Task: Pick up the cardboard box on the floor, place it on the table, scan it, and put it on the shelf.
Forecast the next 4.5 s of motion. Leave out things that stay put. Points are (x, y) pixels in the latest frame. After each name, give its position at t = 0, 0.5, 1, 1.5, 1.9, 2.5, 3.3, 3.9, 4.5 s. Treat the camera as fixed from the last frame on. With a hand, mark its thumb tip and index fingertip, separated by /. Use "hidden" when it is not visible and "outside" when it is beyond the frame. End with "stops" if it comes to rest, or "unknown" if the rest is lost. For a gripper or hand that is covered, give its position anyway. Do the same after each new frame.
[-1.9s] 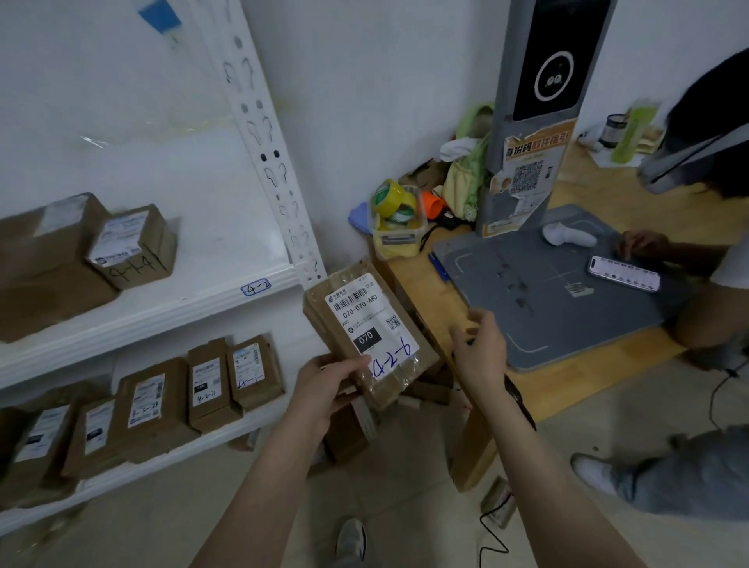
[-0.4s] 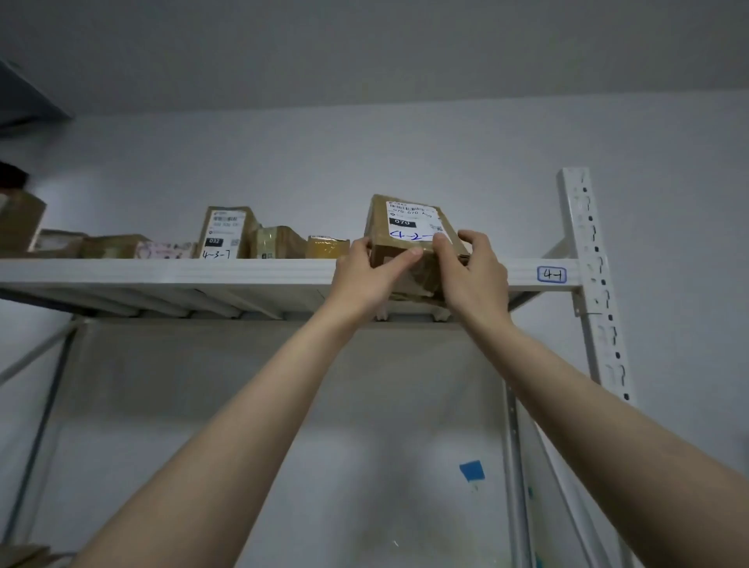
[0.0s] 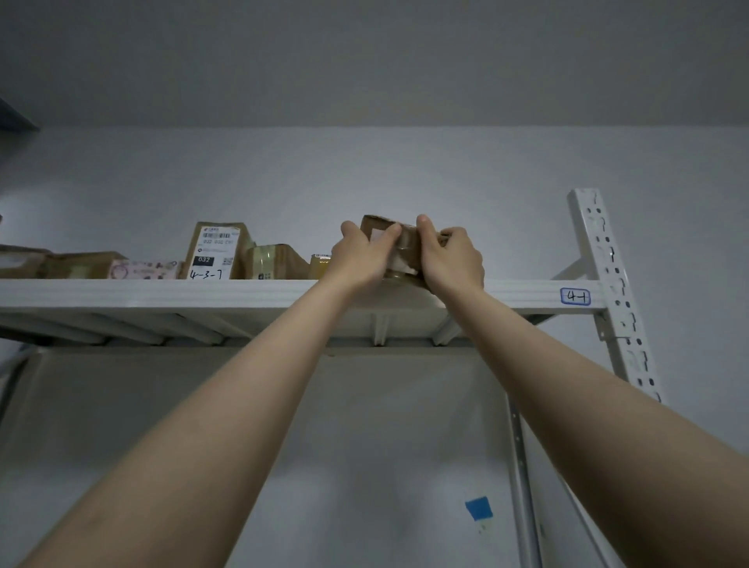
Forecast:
cardboard box with 070 label and blue writing: (396, 244) (387, 251) (371, 266) (373, 274) hidden hidden hidden hidden hidden
left hand: (394, 222)/(365, 234) (365, 254)/(347, 244) (373, 273)/(358, 274) (376, 287)/(361, 272) (543, 511)/(526, 476) unknown
right hand: (425, 214)/(435, 237) (396, 244)/(419, 223) (398, 275)/(396, 260) (399, 278)/(400, 264) (556, 518)/(537, 483) unknown

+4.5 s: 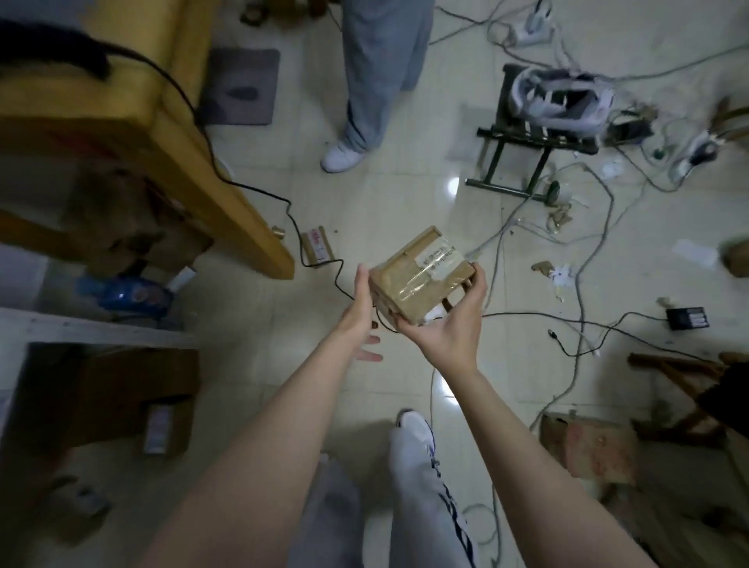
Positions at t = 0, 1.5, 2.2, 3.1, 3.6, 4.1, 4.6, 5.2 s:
taped cardboard box with 010 label: (421, 275) outside outside outside outside outside outside outside
black handheld barcode scanner: (49, 47) (49, 47) outside outside outside outside outside outside
left hand: (359, 262)/(372, 305) outside outside outside outside outside unknown
right hand: (391, 316)/(465, 263) outside (22, 56)/(30, 42) outside outside outside outside (32, 45)/(38, 44)

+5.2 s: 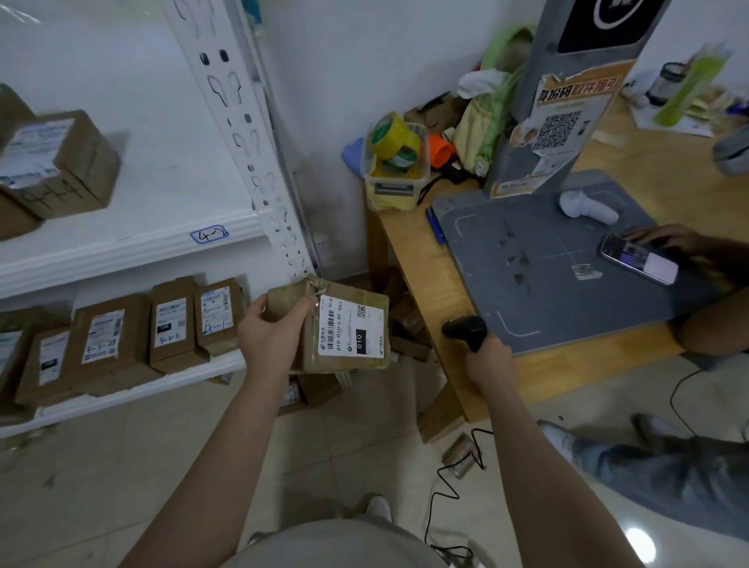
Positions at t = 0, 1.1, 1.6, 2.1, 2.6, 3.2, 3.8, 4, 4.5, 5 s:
taped cardboard box with 010 label: (334, 327) (127, 350) outside hidden hidden hidden hidden hidden hidden hidden
black handheld barcode scanner: (467, 331) (477, 347) stops
left hand: (312, 292)/(286, 289) (48, 296)/(73, 280) unknown
right hand: (476, 355)/(480, 347) (177, 333)/(206, 281) outside unknown

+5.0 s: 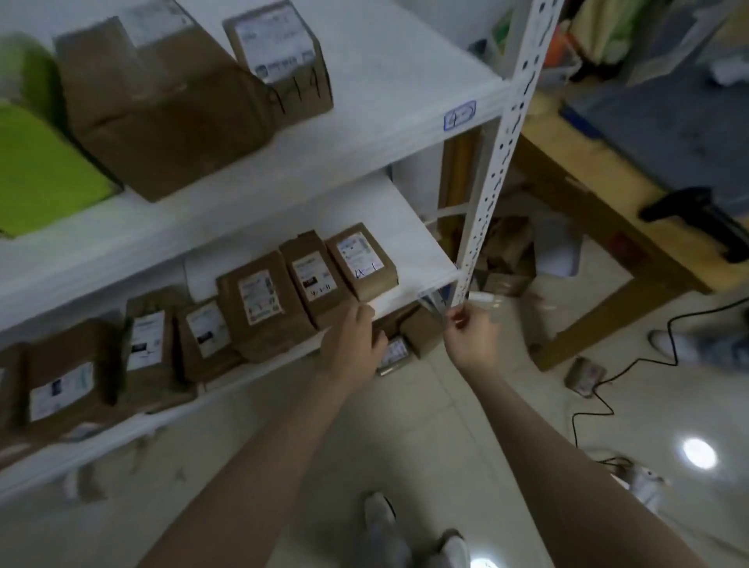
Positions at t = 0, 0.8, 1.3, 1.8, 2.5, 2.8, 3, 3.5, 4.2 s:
larger cardboard box with white label: (421, 330) (421, 330) (419, 333) (424, 342) (440, 349) (445, 359) (461, 359) (544, 340) outside
left hand: (381, 329)/(372, 316) (395, 371)/(382, 351) (383, 370)/(369, 357) (400, 365)/(386, 350) (410, 357)/(405, 367) (425, 343)/(425, 356) (445, 344)/(444, 355) (533, 346)/(493, 320) outside/(593, 245)
right hand: (449, 323)/(444, 319) (413, 360)/(431, 336) (414, 352)/(431, 322) (422, 363)/(444, 328) (440, 372)/(467, 346) (438, 391)/(474, 359) (453, 395)/(497, 362) (553, 369)/(578, 358) outside/(734, 292)

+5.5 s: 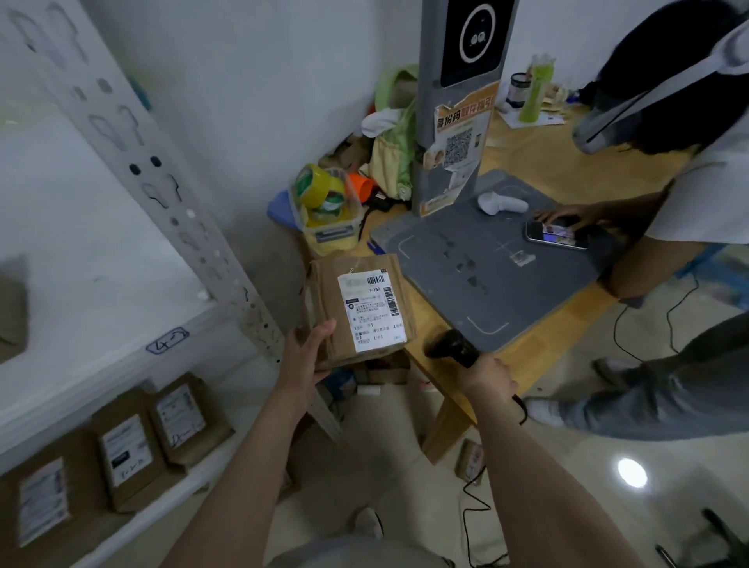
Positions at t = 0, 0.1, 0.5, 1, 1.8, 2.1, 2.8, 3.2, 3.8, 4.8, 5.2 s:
larger cardboard box with white label: (359, 308) (354, 309) (339, 316) (345, 328) (356, 325) (340, 323) (330, 342) (318, 362) (144, 397) (74, 275) (34, 267)
black handheld barcode scanner: (454, 348) (453, 348) (442, 314) (409, 307) (435, 305) (466, 312) (452, 349) (453, 347) (461, 352) stops
left hand: (336, 321)/(317, 317) (335, 323)/(318, 318) (345, 337)/(286, 334) (375, 350)/(292, 339) (386, 341)/(293, 339) (363, 339)/(277, 353) (342, 366)/(267, 379) (330, 387)/(257, 401) (116, 478)/(72, 452) (25, 346)/(20, 320) (6, 355)/outside
right hand: (468, 370)/(479, 362) (469, 372)/(477, 365) (446, 352)/(440, 335) (419, 346)/(415, 319) (449, 346)/(444, 329) (473, 339)/(469, 326) (472, 369)/(467, 358) (458, 368)/(479, 347) (175, 396)/(184, 347) (107, 312)/(135, 267) (81, 297)/(98, 267)

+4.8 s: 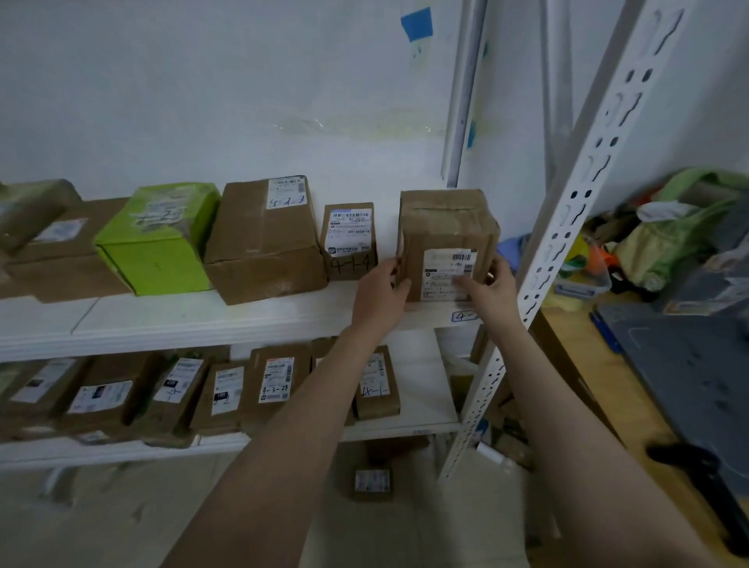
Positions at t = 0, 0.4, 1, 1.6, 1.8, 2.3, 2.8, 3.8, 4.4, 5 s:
larger cardboard box with white label: (446, 245) (418, 230) (408, 227) stops
small cardboard box with blue-scribbled label: (372, 483) (372, 483) (372, 483) (372, 483) (372, 483) (372, 483) (372, 483) (416, 502) (506, 529) (603, 508)
left hand: (409, 277)/(405, 259) (387, 277)/(370, 255) (385, 280)/(380, 262) (380, 356)/(379, 351) (402, 435)/(397, 428) (384, 516)/(368, 491) (374, 521)/(372, 489) (415, 531)/(398, 489) (495, 531)/(479, 511) (577, 536)/(547, 502)
right hand: (455, 277)/(477, 255) (434, 260)/(446, 245) (426, 260)/(437, 244) (441, 361)/(449, 345) (445, 425)/(449, 413) (431, 504)/(432, 488) (404, 523)/(408, 509) (422, 505)/(439, 508) (531, 525)/(547, 530) (644, 520)/(624, 523)

